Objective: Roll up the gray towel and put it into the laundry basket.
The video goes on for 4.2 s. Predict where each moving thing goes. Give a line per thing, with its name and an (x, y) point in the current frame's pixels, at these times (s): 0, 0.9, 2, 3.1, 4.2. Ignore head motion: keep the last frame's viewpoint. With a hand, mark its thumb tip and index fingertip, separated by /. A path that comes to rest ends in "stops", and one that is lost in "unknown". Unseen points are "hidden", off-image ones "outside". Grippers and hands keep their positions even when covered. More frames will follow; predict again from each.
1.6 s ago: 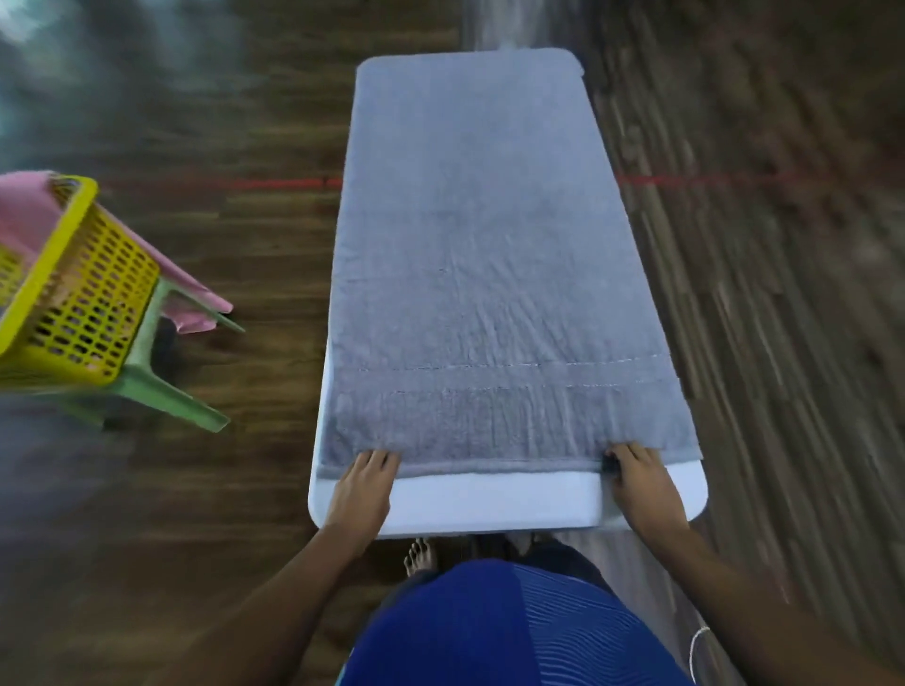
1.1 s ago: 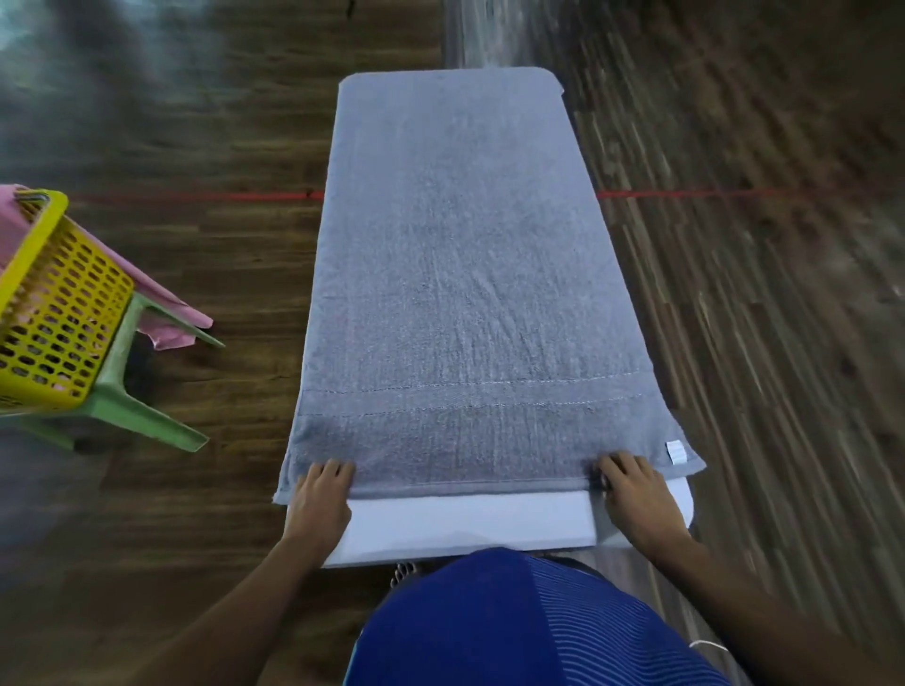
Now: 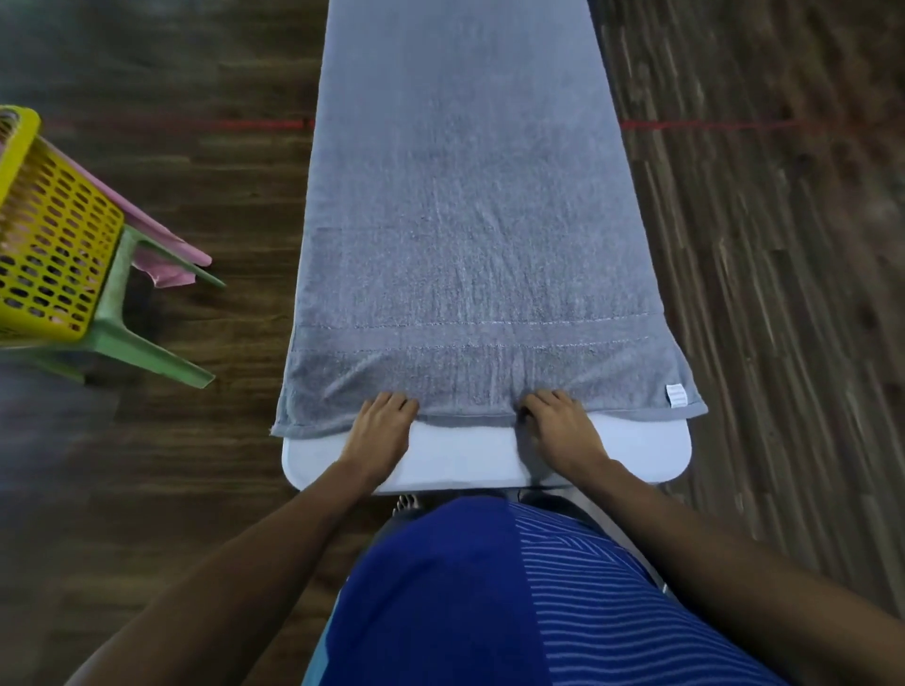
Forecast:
gray towel: (474, 198) (468, 245) (477, 213) (476, 206) (476, 205)
left hand: (392, 433)/(405, 421) (410, 428)/(421, 412) (285, 441)/(296, 426) (317, 428)/(319, 419) (347, 438)/(351, 412)
right hand: (531, 418)/(520, 406) (467, 419)/(457, 401) (661, 439)/(647, 422) (635, 417)/(628, 406) (603, 434)/(592, 404)

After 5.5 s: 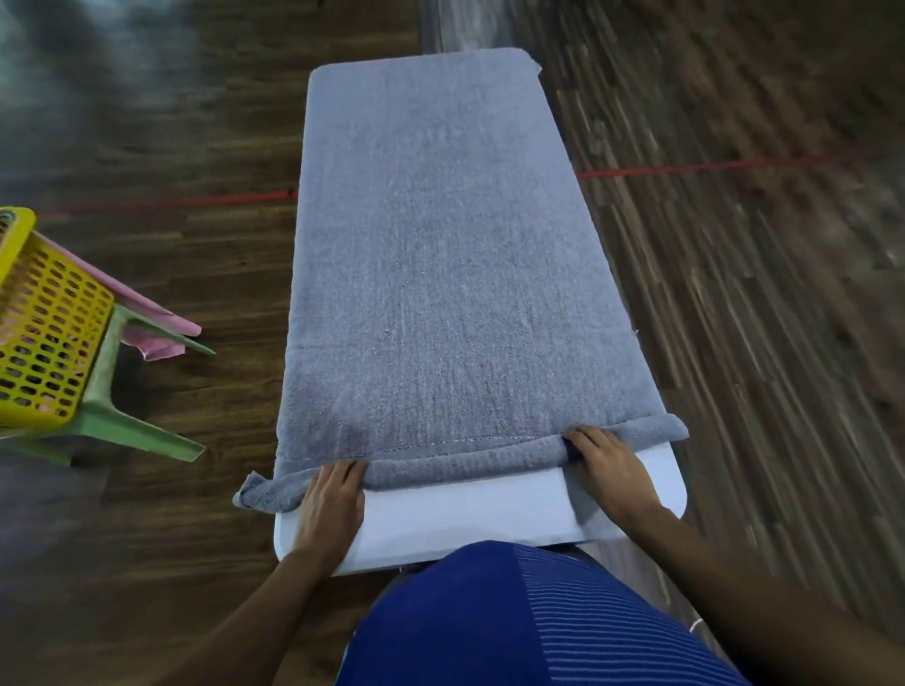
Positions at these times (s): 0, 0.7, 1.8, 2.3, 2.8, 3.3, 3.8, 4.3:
left hand: (353, 496)/(360, 471) (346, 482)/(350, 473) (359, 493)/(360, 474) (350, 462)/(355, 468) (334, 494)/(339, 457) (342, 461)/(339, 482) (355, 498)/(358, 462) (353, 465)/(357, 448)
right hand: (588, 473)/(571, 444) (579, 475)/(564, 451) (582, 479)/(572, 448) (583, 451)/(583, 453) (585, 475)/(572, 440) (566, 447)/(563, 443) (575, 469)/(564, 434) (577, 445)/(576, 430)

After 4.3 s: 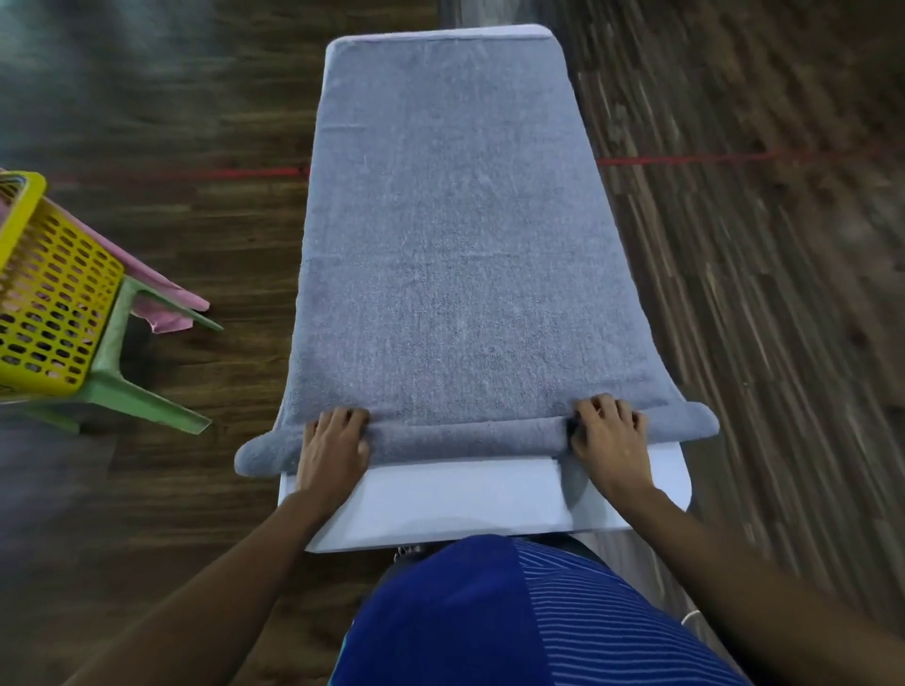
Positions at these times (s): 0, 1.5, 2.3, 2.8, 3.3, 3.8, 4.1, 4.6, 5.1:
gray towel: (461, 255) (462, 270) (462, 273) (460, 271) (463, 274) (462, 275) (462, 271) (460, 271) (462, 288)
left hand: (358, 444)/(363, 428) (361, 436)/(359, 449) (366, 436)/(361, 447) (349, 473)/(356, 436) (351, 428)/(349, 415) (357, 443)/(352, 439) (350, 413)/(346, 403) (354, 438)/(354, 424) (359, 444)/(357, 436)
right hand: (584, 435)/(583, 420) (569, 440)/(561, 427) (573, 425)/(571, 421) (580, 459)/(576, 423) (586, 415)/(584, 402) (570, 425)/(569, 407) (584, 407)/(580, 391) (574, 403)/(561, 381) (564, 408)/(563, 401)

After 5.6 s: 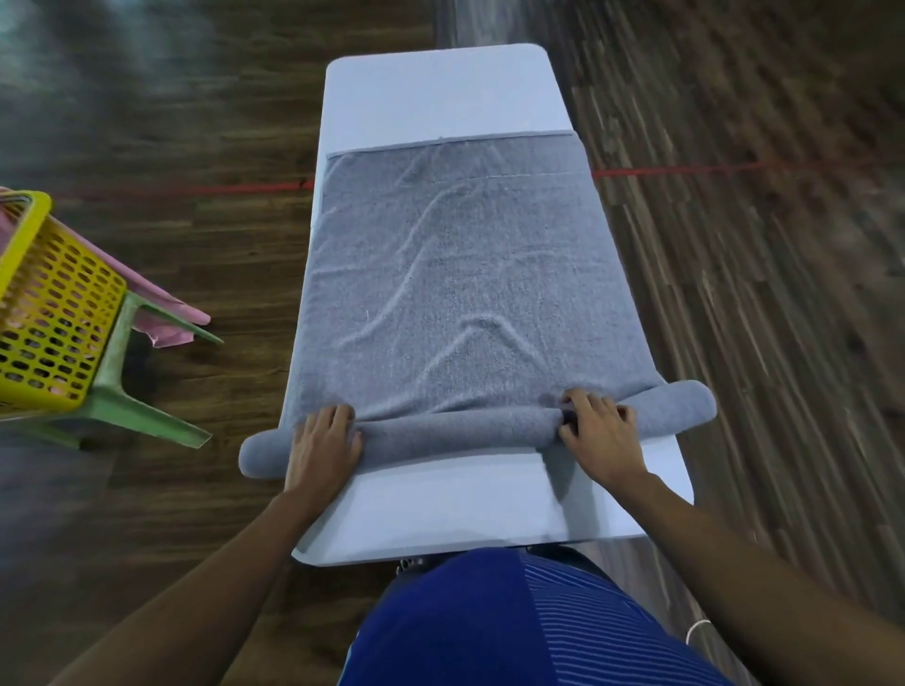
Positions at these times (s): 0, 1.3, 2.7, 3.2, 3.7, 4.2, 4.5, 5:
gray towel: (464, 308) (467, 320) (471, 329) (471, 339) (470, 348) (475, 350) (474, 359) (476, 361)
left hand: (352, 436)/(349, 429) (363, 466)/(361, 450) (355, 469)/(360, 427) (356, 422)/(353, 408) (375, 429)/(366, 426) (384, 437)/(376, 412) (377, 442)/(373, 430) (383, 444)/(375, 406)
right hand: (569, 426)/(570, 406) (584, 443)/(580, 415) (591, 454)/(583, 416) (589, 414)/(592, 394) (579, 418)/(578, 403) (554, 422)/(571, 402) (567, 437)/(565, 415) (560, 435)/(575, 399)

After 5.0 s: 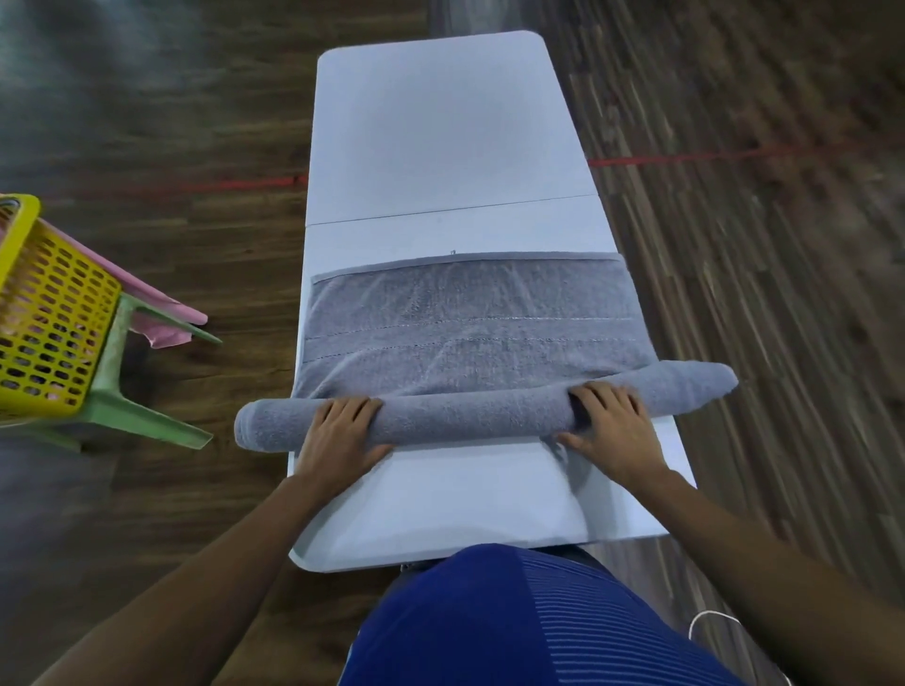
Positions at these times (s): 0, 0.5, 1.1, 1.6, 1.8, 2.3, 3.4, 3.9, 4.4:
gray towel: (477, 364) (479, 381) (476, 393) (477, 398) (478, 396) (478, 395) (475, 362) (478, 390) (473, 402)
left hand: (384, 449)/(375, 411) (364, 424)/(361, 407) (378, 442)/(370, 437) (400, 449)/(386, 423) (386, 455)/(385, 423) (391, 433)/(382, 394) (386, 396)/(355, 385) (467, 381)/(431, 388) (445, 450)/(444, 426)
right hand: (563, 437)/(577, 400) (582, 404)/(589, 398) (575, 428)/(571, 407) (555, 439)/(563, 393) (574, 418)/(566, 390) (559, 405)/(574, 381) (555, 386)/(584, 375) (485, 383)/(515, 382) (431, 410)/(509, 350)

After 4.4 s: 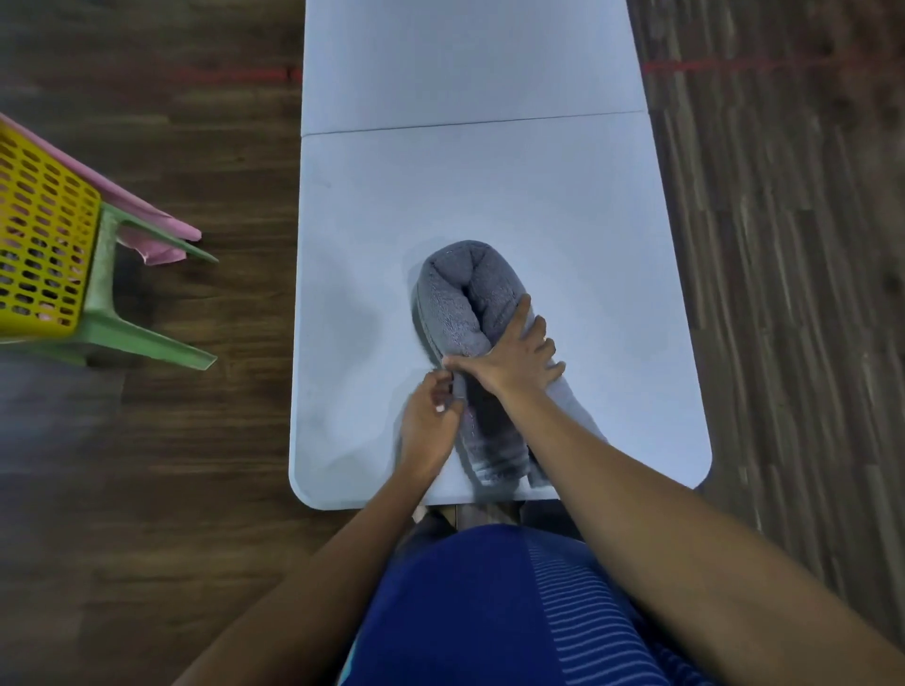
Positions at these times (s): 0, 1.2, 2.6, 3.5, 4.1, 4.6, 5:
gray towel: (488, 354) (52, 475) outside outside outside stops
left hand: (455, 403)/(456, 379) outside outside outside outside outside outside
right hand: (442, 361)/(530, 299) (1, 505)/(9, 395) outside outside outside outside outside

